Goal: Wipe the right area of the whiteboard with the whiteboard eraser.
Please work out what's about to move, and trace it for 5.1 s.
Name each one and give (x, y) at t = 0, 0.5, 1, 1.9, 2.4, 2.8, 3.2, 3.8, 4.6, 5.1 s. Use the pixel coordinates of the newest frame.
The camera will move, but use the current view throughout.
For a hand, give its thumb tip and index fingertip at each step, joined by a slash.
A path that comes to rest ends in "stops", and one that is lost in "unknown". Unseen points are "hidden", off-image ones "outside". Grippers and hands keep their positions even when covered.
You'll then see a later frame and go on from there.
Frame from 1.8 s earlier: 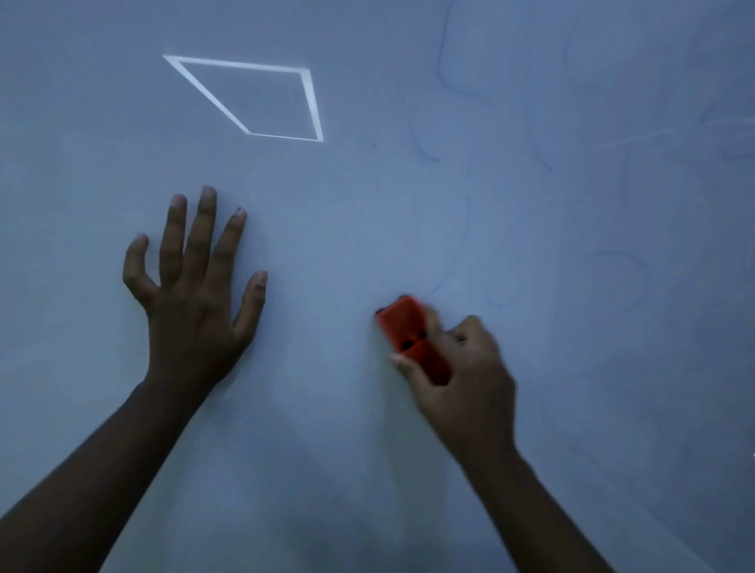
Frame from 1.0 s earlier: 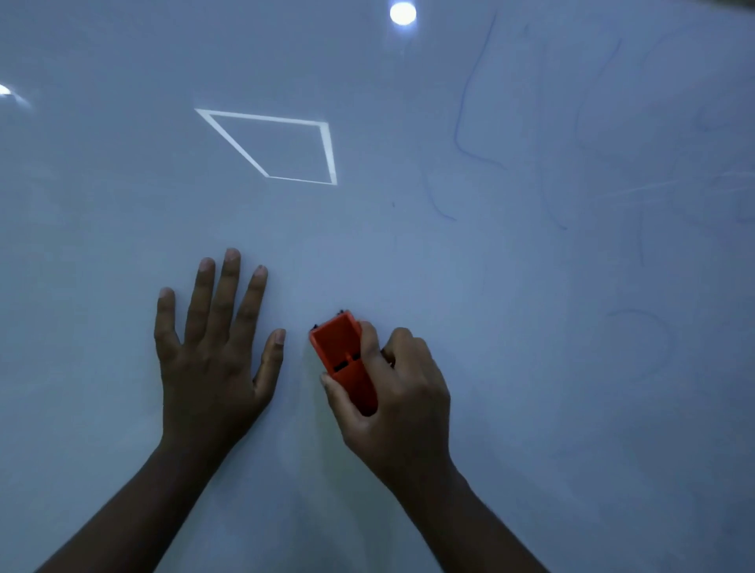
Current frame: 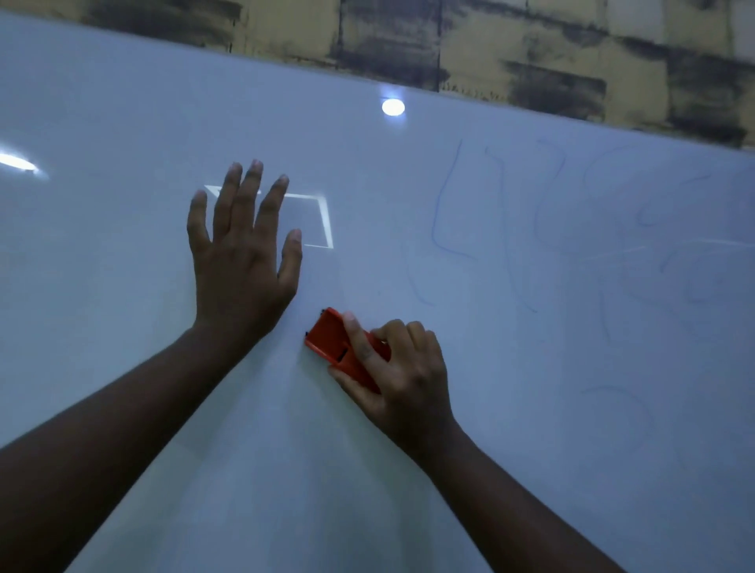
red whiteboard eraser: (350, 352) (473, 252) (334, 243) (336, 146) (459, 109) (257, 121) (386, 138) (451, 169) (531, 180) (558, 155)
left hand: (287, 230)/(267, 176) (276, 225)/(257, 170) (277, 228)/(258, 170) (296, 163)/(274, 109) (291, 166)/(265, 113) (249, 159)/(213, 113) (250, 165)/(225, 117) (378, 193)/(359, 144) (396, 229)/(385, 177) (394, 243)/(383, 190)
right hand: (339, 357)/(356, 309) (463, 256)/(496, 220) (334, 260)/(346, 211) (333, 167)/(349, 116) (446, 119)/(478, 89) (249, 138)/(264, 93) (385, 148)/(402, 108) (443, 179)/(462, 144) (520, 187)/(545, 160) (550, 155)/(577, 133)

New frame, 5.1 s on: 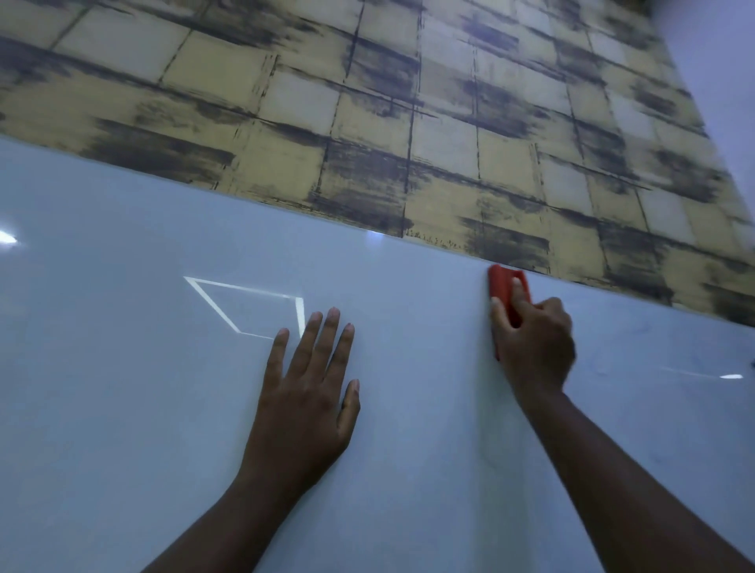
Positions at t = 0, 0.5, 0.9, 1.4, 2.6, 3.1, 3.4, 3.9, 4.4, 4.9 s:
red whiteboard eraser: (510, 302) (405, 371) (478, 384) (476, 451) outside (558, 509) outside outside outside outside
left hand: (345, 380)/(339, 324) (347, 393)/(336, 334) (340, 411)/(333, 352) (354, 459)/(334, 390) (344, 559)/(324, 480) outside/(317, 525) outside/(313, 565) outside outside outside
right hand: (502, 302)/(525, 285) (393, 391)/(412, 344) (472, 400)/(485, 362) (457, 479)/(471, 430) outside (557, 537)/(580, 493) outside outside outside outside

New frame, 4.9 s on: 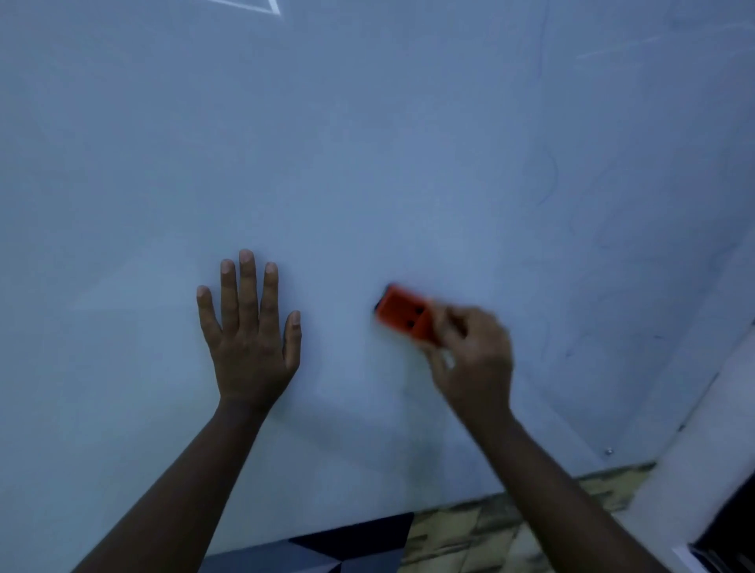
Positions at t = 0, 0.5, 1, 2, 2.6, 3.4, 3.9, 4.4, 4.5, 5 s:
red whiteboard eraser: (415, 318) (420, 343) (439, 340) (443, 417) (382, 504) (411, 468) (472, 492) (449, 464) (432, 466) (535, 427)
left hand: (286, 306)/(256, 262) (295, 341)/(269, 300) (301, 363)/(278, 324) (308, 391)/(291, 357) (317, 407)/(307, 373) (336, 432)/(322, 395) (379, 442)/(339, 414) (384, 446)/(380, 410) (389, 440)/(392, 401) (397, 387)/(400, 351)
right hand: (427, 338)/(440, 301) (417, 371)/(438, 337) (430, 362)/(462, 330) (430, 419)/(446, 420) (379, 490)/(373, 501) (408, 454)/(405, 469) (467, 489)/(470, 499) (443, 468)/(448, 471) (431, 475)/(438, 471) (527, 433)/(538, 432)

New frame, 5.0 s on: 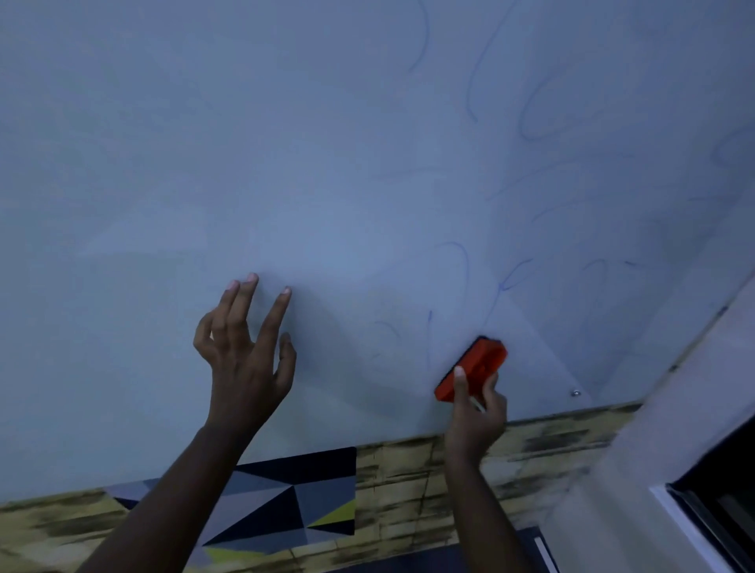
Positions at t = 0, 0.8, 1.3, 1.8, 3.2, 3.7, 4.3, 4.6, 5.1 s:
red whiteboard eraser: (471, 369) (488, 313) (342, 340) (489, 269) (275, 119) (584, 30) (256, 12) outside outside
left hand: (275, 329)/(273, 289) (289, 292)/(278, 248) (289, 294)/(277, 249) (292, 295)/(280, 253) (197, 65)/outside (198, 74)/outside (190, 64)/outside outside outside
right hand: (458, 375)/(476, 374) (483, 308)/(508, 307) (338, 349)/(366, 312) (482, 261)/(502, 266) (252, 147)/(302, 83) outside/(604, 29) (249, 39)/outside outside outside

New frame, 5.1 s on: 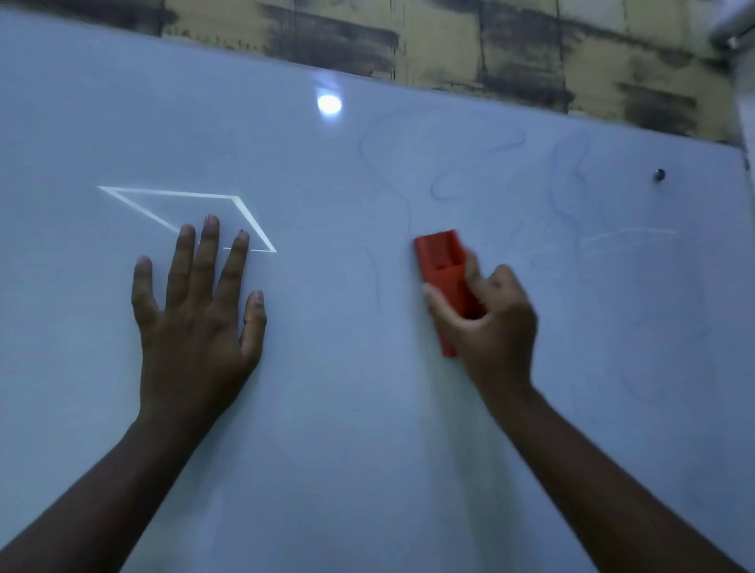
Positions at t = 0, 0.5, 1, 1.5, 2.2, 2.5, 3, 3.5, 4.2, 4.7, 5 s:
red whiteboard eraser: (447, 286) (410, 246) (404, 200) (398, 164) (386, 135) (390, 139) (556, 154) (413, 236) (591, 287) (560, 267) (591, 242)
left hand: (245, 296)/(225, 234) (244, 300)/(224, 237) (245, 303)/(226, 242) (246, 278)/(224, 227) (311, 189)/(283, 130) (311, 188)/(284, 128) (310, 190)/(285, 130) (313, 225)/(283, 167) (429, 296)/(423, 243) (441, 310)/(431, 259) (443, 313)/(433, 261)
right hand: (421, 294)/(451, 259) (398, 255)/(428, 216) (373, 203)/(408, 180) (382, 163)/(416, 130) (364, 128)/(398, 100) (375, 136)/(403, 96) (544, 140)/(581, 132) (404, 251)/(430, 208) (569, 292)/(592, 269) (558, 283)/(566, 239) (574, 253)/(590, 219)

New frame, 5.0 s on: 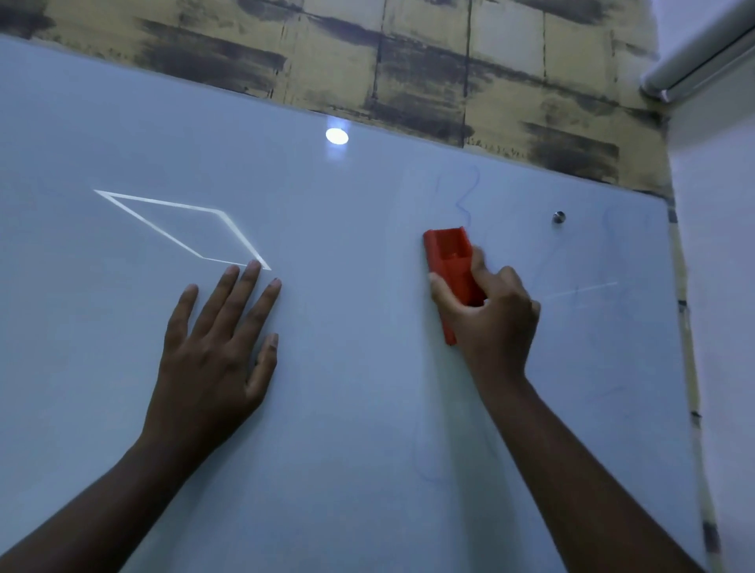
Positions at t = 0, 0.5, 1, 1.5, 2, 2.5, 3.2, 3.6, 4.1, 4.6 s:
red whiteboard eraser: (452, 278) (417, 378) (344, 525) (481, 476) outside outside outside outside outside outside
left hand: (265, 336)/(263, 279) (259, 412)/(243, 353) (259, 446)/(239, 387) (250, 505)/(232, 443) (247, 555)/(228, 491) outside/(225, 551) outside outside outside outside
right hand: (425, 288)/(459, 255) (407, 398)/(435, 350) (333, 560)/(365, 493) (465, 489)/(505, 441) outside outside outside outside outside outside

